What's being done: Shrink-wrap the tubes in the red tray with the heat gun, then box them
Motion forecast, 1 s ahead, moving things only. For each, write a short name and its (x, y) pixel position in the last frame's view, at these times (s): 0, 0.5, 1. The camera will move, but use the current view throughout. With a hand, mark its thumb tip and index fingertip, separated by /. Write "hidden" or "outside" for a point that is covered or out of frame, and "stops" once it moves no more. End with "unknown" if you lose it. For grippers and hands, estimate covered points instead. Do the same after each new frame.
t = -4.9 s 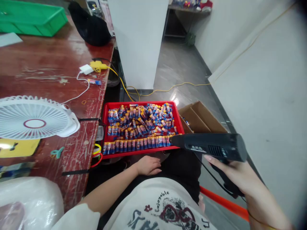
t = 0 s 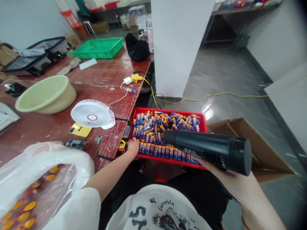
black heat gun: (213, 151) (253, 155) (274, 170)
left hand: (138, 144)/(137, 142) (139, 147)/(139, 144) (167, 123)/(165, 118)
right hand: (202, 160)/(205, 145) (232, 159)/(240, 149) (249, 175)/(259, 173)

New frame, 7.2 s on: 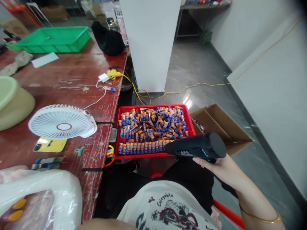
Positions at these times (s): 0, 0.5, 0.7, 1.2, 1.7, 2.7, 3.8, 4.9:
black heat gun: (199, 147) (167, 146) (157, 145) (158, 146) (205, 150) (170, 139) (164, 140) (191, 146)
right hand: (196, 159)/(195, 150) (165, 158)/(164, 149) (155, 156)/(155, 148) (156, 160)/(157, 152) (199, 160)/(199, 149) (165, 152)/(166, 142) (161, 152)/(161, 144) (186, 158)/(187, 145)

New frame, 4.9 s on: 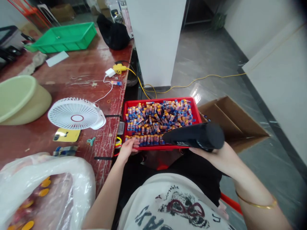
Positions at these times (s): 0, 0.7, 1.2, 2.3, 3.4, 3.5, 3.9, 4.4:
black heat gun: (198, 137) (255, 131) (245, 144) (302, 146) (233, 139) (233, 140) (255, 139) (225, 136)
left hand: (136, 138)/(138, 141) (181, 135)/(183, 139) (154, 136)/(156, 138) (196, 132)/(198, 135) (148, 141)/(150, 141) (148, 141)/(149, 142) (151, 139)/(151, 141) (143, 145)/(143, 145)
right hand: (192, 147)/(193, 136) (238, 143)/(244, 134) (226, 152)/(230, 145) (274, 154)/(283, 159) (229, 149)/(229, 145) (229, 149)/(229, 145) (243, 148)/(248, 144) (218, 145)/(219, 140)

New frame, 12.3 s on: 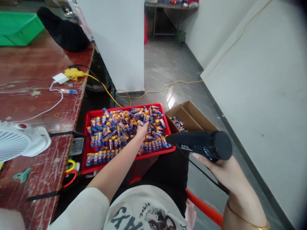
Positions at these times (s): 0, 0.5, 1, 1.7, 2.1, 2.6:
black heat gun: (202, 144) hidden hidden (201, 149) (169, 147) (135, 147)

